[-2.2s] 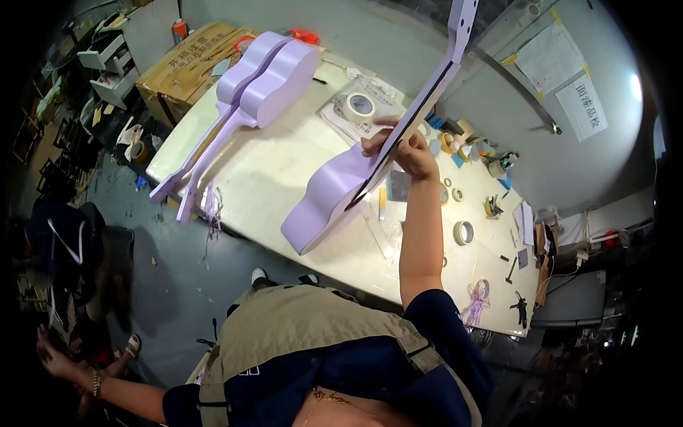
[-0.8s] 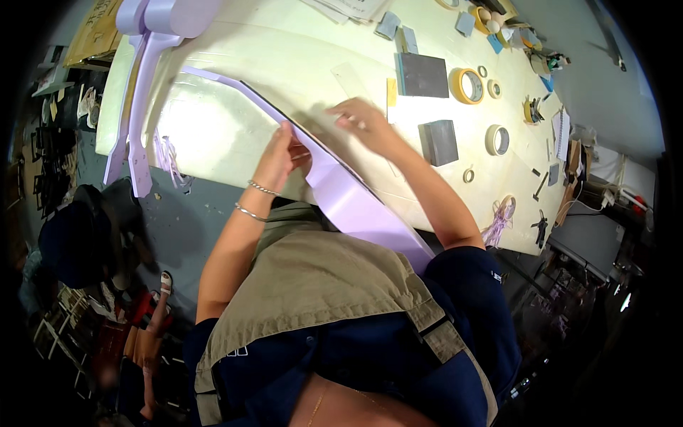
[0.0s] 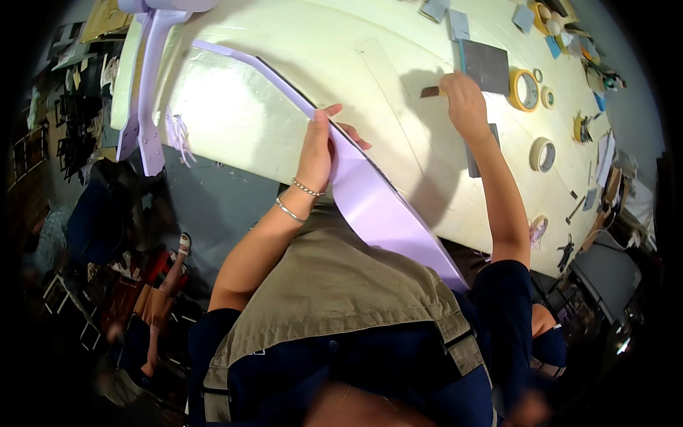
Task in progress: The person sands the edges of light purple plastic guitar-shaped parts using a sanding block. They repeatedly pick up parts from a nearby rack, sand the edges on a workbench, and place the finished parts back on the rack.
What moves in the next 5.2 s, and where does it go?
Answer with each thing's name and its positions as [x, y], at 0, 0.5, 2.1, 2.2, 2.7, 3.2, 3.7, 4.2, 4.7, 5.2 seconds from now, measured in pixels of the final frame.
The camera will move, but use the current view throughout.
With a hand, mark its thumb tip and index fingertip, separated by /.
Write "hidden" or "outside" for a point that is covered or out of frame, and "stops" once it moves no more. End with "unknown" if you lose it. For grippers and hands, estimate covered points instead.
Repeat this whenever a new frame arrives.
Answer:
blade with yellow handle: [438, 91] [441, 103] [356, 147] [356, 147] [357, 150] [358, 151] [353, 146] [350, 144] [353, 149] [408, 169]
left hand: [315, 109]/[341, 108] [310, 110]/[341, 110] [327, 97]/[336, 112] stops
right hand: [444, 88]/[442, 81] [443, 107]/[445, 94] [384, 141]/[374, 140] [384, 142]/[374, 139] [386, 144]/[377, 142] [388, 141]/[378, 140] [383, 138]/[376, 138] [386, 139]/[377, 140] [386, 142]/[380, 143] [393, 182]/[392, 166]

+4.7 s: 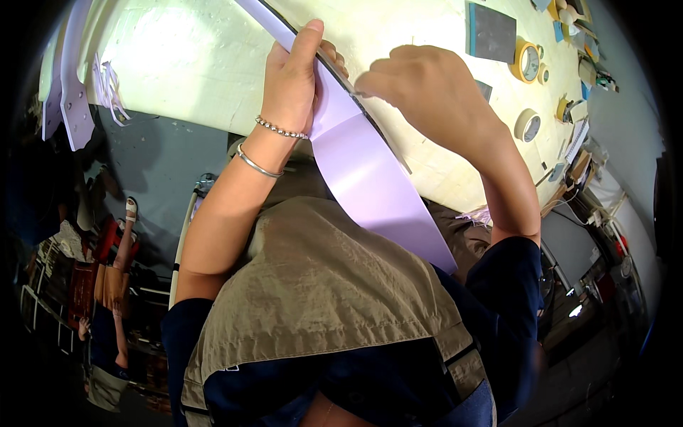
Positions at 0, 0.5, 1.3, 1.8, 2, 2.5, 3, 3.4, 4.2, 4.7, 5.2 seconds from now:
light purple guitar-shaped part: [348, 146] [349, 146] [350, 139] [351, 153] [351, 158] [350, 159] [351, 153] [356, 153] [356, 147] [382, 152] outside
blade with yellow handle: [356, 94] [417, 126] [415, 44] [413, 33] stops
gray and blue sanding block: [483, 93] [483, 93] [483, 93] [473, 103] [459, 106] [423, 109] [399, 92] [325, 30] outside [532, 117] [544, 198]
left hand: [321, 26]/[323, 41] [316, 22]/[325, 36] [306, 40]/[296, 19] [338, 82]/[305, 38] [305, 53]/[305, 38] [295, 49]/[307, 35] [294, 54]/[313, 37] [300, 56]/[323, 43] [309, 60]/[327, 49] [380, 53]/[356, 15] [519, 130]/[534, 136]
right hand: [391, 89]/[382, 89] [389, 138]/[383, 118] [413, 44]/[413, 29] [443, 103]/[481, 75] [427, 112]/[436, 65] [383, 118]/[386, 80] [365, 94]/[372, 60] [319, 29]/[329, 3] outside [528, 77]/[512, 49] [561, 187]/[555, 157]

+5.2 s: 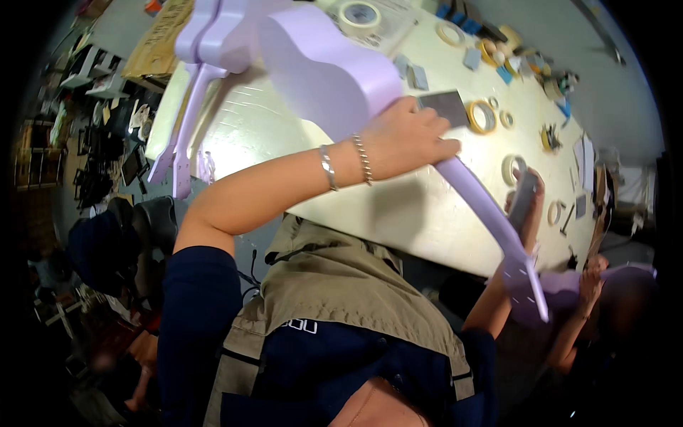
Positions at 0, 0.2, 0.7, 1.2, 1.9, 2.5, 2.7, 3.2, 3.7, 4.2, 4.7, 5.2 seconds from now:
light purple guitar-shaped part: [357, 85] [336, 127] [327, 132] [345, 150] [347, 150] [349, 149] [353, 146] stops
blade with yellow handle: [387, 135] [387, 135] [387, 135] [387, 135] [387, 135] [387, 135] [387, 135] [390, 149] [369, 152] hidden hidden hidden
gray and blue sanding block: [522, 203] [476, 218] [440, 230] [438, 227] [405, 167] [421, 173] [441, 153] stops
left hand: [431, 149]/[442, 146] [386, 175]/[395, 175] [374, 171]/[388, 154] [356, 117]/[353, 114] [356, 117]/[345, 118] [359, 120]/[346, 120] [360, 119]/[347, 119] [361, 118]/[351, 119] stops
right hand: [538, 188]/[527, 170] [488, 204]/[480, 188] [429, 233]/[432, 218] [425, 236]/[430, 219] [381, 171]/[388, 156] [409, 168]/[411, 156] [404, 141]/[414, 138] [392, 153]/[381, 146] [381, 154]/[375, 151] [379, 153]/[373, 151] [379, 149]/[379, 151] [380, 151]/[381, 153]

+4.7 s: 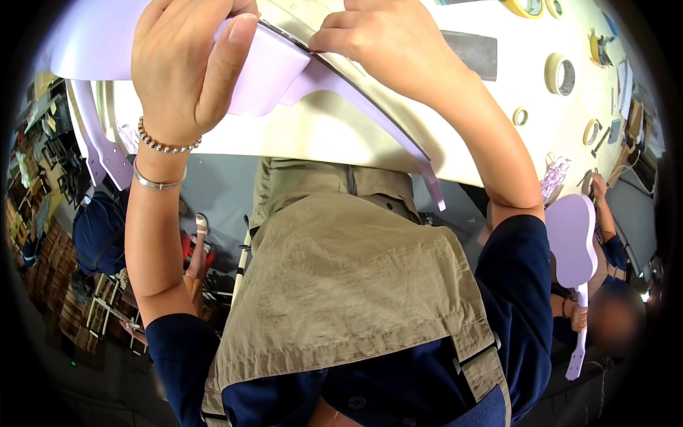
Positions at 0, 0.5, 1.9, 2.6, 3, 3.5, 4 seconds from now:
light purple guitar-shaped part: [269, 70] [268, 74] [267, 74] [259, 81] [262, 77] [275, 87] [316, 102]
blade with yellow handle: hidden hidden [399, 60] [367, 58] [373, 61] [423, 28] [458, 9]
left hand: [255, 14]/[252, 15] [251, 13]/[250, 15] [251, 21]/[249, 15] [260, 16]/[245, 18] [161, 41]/[219, 20] [289, 61]/[273, 11] [273, 103]/[327, 69]
right hand: [341, 46]/[342, 48] [344, 48]/[348, 50] [381, 58]/[360, 53] [359, 67]/[343, 59] [366, 71]/[347, 64] [416, 40]/[410, 31] [382, 174]/[360, 134]

